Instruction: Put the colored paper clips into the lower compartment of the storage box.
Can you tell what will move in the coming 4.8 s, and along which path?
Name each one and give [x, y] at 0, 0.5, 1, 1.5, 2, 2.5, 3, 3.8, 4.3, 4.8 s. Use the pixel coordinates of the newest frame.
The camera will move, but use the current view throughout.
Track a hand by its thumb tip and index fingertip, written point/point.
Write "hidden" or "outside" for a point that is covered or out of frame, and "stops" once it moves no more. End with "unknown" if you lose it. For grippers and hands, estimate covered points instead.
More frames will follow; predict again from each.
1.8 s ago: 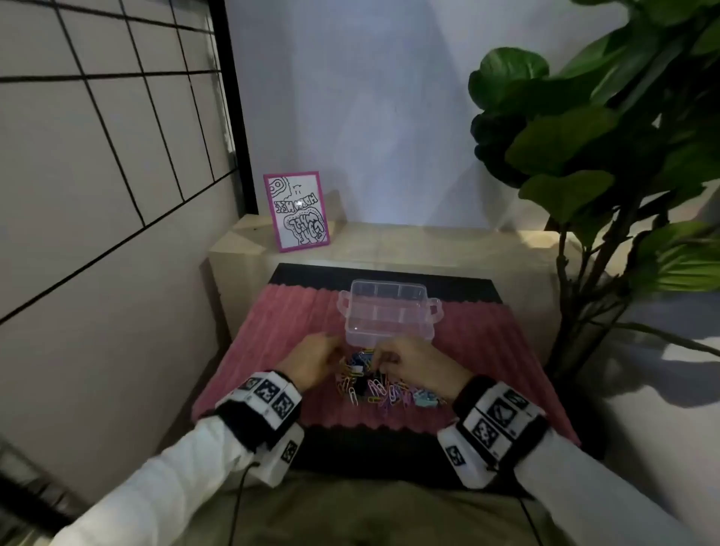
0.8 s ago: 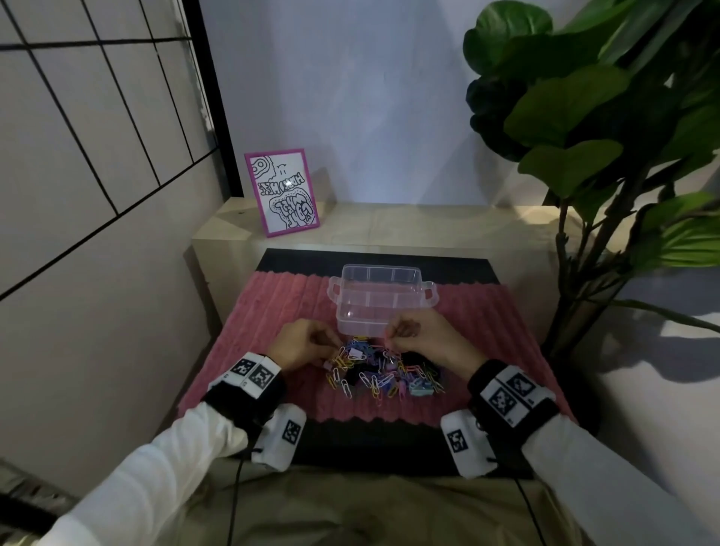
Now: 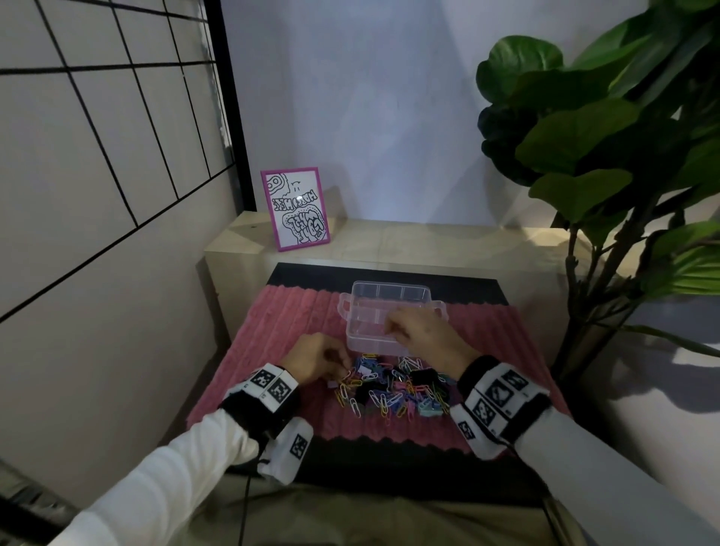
white paper clip: hidden [348, 364] [354, 342] [377, 311] hidden hidden hidden hidden hidden hidden
white paper clip: hidden hidden [390, 375] [418, 332] hidden hidden hidden hidden hidden hidden
left hand: [344, 371]/[350, 367] [345, 364]/[355, 361] [346, 339]/[353, 337] [368, 313]/[378, 308] [316, 336]/[331, 335] [334, 358]/[348, 347] [337, 380]/[344, 362] [349, 380]/[350, 371] [358, 387]/[356, 378] [352, 348]/[354, 343]
right hand: [393, 330]/[388, 331] [387, 412]/[378, 398] [392, 376]/[389, 374] [412, 331]/[416, 326] [383, 322]/[374, 325] [389, 318]/[364, 298] [361, 326]/[355, 333] [389, 357]/[382, 355] [383, 375]/[380, 370] [397, 346]/[391, 346]

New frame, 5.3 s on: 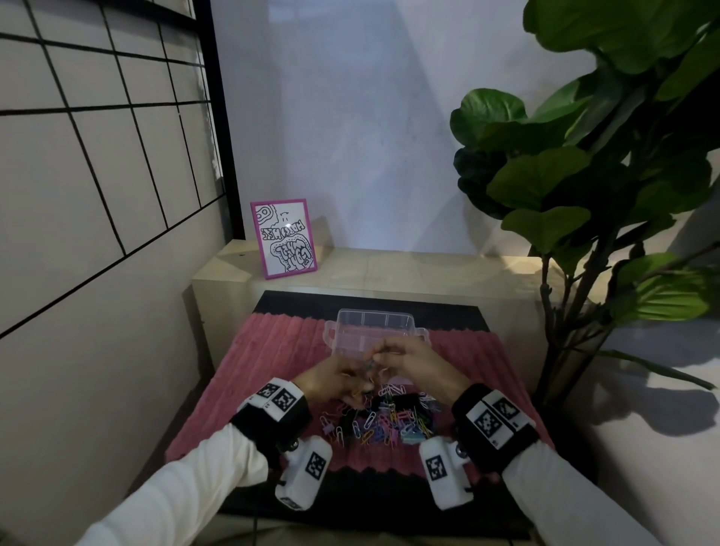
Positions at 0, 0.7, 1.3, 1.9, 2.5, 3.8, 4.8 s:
blue paper clip: [369, 364] [366, 355] [367, 321] hidden hidden hidden hidden
left hand: [369, 385]/[380, 380] [360, 357]/[361, 363] [349, 327]/[349, 329] [352, 345]/[354, 343] [336, 397]/[346, 399] [343, 379]/[344, 371] [319, 374]/[328, 372]
right hand: [374, 358]/[366, 359] [372, 356]/[369, 351] [376, 322]/[376, 317] [378, 347]/[367, 350] [373, 441]/[355, 418] [387, 339]/[384, 334] [379, 415]/[370, 397]

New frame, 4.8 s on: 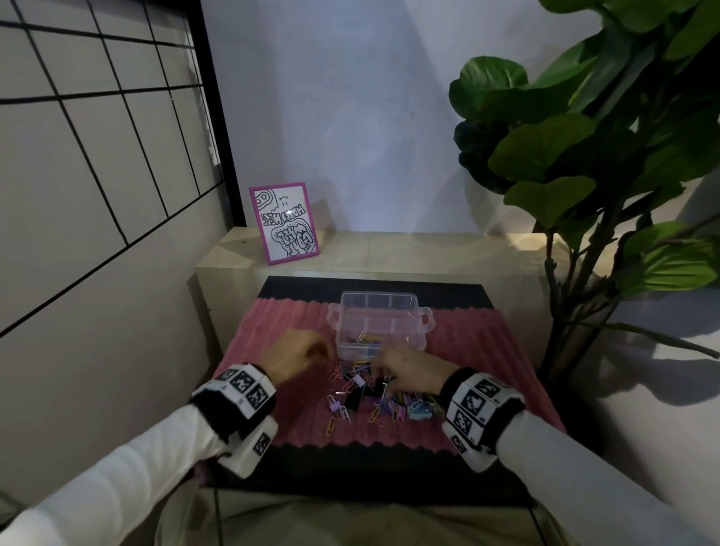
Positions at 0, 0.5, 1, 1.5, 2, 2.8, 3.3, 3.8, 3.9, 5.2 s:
white paper clip: hidden hidden hidden [328, 348] [357, 335] [358, 325] hidden hidden hidden hidden
white paper clip: hidden [401, 365] [381, 360] [393, 343] [394, 345] [389, 347] [378, 323] hidden hidden hidden
left hand: [324, 354]/[333, 352] [335, 376]/[338, 364] [332, 374]/[334, 368] [317, 356]/[322, 351] [347, 341]/[352, 336] [349, 323]/[353, 319] [336, 322]/[348, 320] [363, 366]/[382, 355] [363, 367]/[377, 354] [346, 366]/[346, 357]
right hand: [385, 393]/[376, 375] [402, 370]/[387, 346] [387, 354]/[382, 353] [401, 344]/[398, 343] [402, 347]/[398, 341] [393, 346]/[393, 344] [381, 318]/[376, 318] [403, 388]/[402, 385] [397, 372]/[394, 372] [407, 355]/[401, 352]

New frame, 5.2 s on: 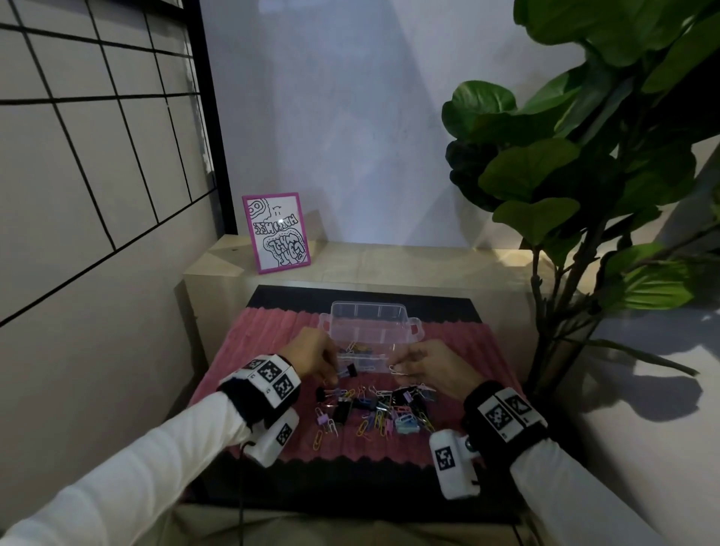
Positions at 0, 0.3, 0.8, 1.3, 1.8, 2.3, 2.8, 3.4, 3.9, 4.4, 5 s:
left hand: [335, 378]/[335, 369] [336, 374]/[329, 368] [351, 375]/[345, 373] [346, 329]/[347, 323] [326, 335]/[334, 337] [353, 405]/[360, 382] [343, 388]/[347, 387] [328, 391]/[336, 374] [322, 385]/[327, 375] [338, 360]/[340, 355] [359, 401]/[368, 361]
right hand: [396, 368]/[390, 365] [386, 369]/[379, 365] [369, 372]/[353, 364] [383, 358]/[378, 355] [358, 332]/[348, 333] [375, 410]/[372, 383] [378, 395]/[374, 386] [392, 377]/[382, 356] [398, 371]/[391, 367] [383, 417]/[378, 396] [392, 366]/[386, 362]

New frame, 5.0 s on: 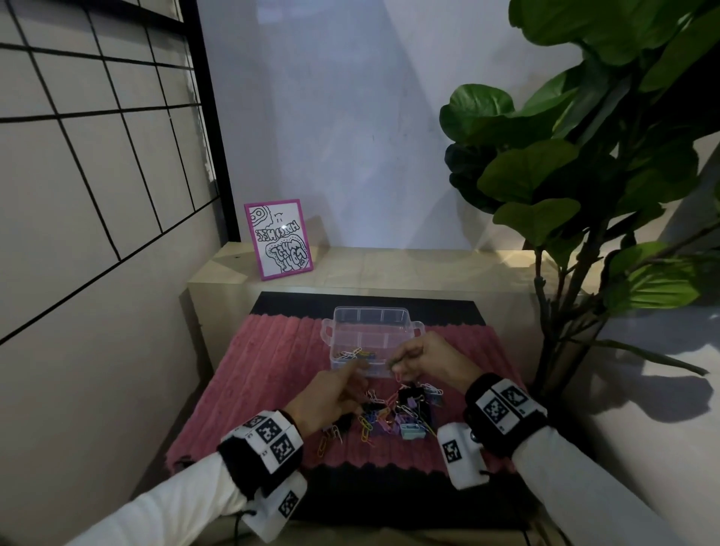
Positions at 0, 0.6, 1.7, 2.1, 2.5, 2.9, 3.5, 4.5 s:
red paper clip: [398, 375] [369, 342] hidden hidden hidden hidden hidden hidden
yellow paper clip: [364, 433] hidden [344, 367] [348, 379] [358, 330] hidden hidden hidden
left hand: [363, 407]/[371, 367] [367, 436]/[369, 420] [340, 372]/[350, 368] [352, 371]/[357, 371] [356, 331]/[361, 329] [331, 342]/[339, 334] [313, 378]/[322, 380] [332, 405]/[336, 396]
right hand: [395, 370]/[389, 367] [377, 342]/[367, 339] [395, 381]/[384, 373] [400, 377]/[396, 372] [405, 384]/[408, 378] [396, 380]/[400, 375] [386, 340]/[385, 335] [377, 437]/[373, 418]

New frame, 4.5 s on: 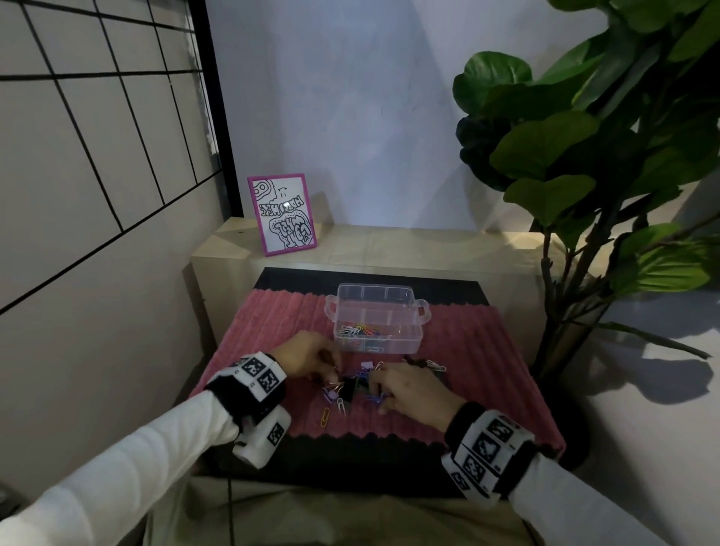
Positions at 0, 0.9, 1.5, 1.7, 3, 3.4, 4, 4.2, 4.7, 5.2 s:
yellow paper clip: [325, 418] [325, 418] [325, 418] [325, 418] [325, 418] [325, 418] [331, 390] [332, 381] [336, 360] hidden
orange paper clip: hidden hidden hidden hidden hidden [366, 392] [362, 396] [376, 384] [376, 305] hidden
left hand: [335, 378]/[340, 370] [319, 364]/[329, 364] [334, 390]/[337, 378] [329, 386]/[333, 379] [358, 304]/[366, 305] [359, 320]/[364, 312] [332, 414]/[326, 405] [328, 424]/[330, 413] [336, 359]/[333, 357] [356, 399]/[360, 367]
right hand: [380, 409]/[376, 391] [360, 403]/[368, 386] [379, 394]/[379, 389] [395, 352]/[396, 349] [335, 401]/[355, 374] [360, 406]/[356, 402] [350, 411]/[350, 402] [364, 400]/[369, 394] [377, 309]/[377, 306] [373, 384]/[361, 369]

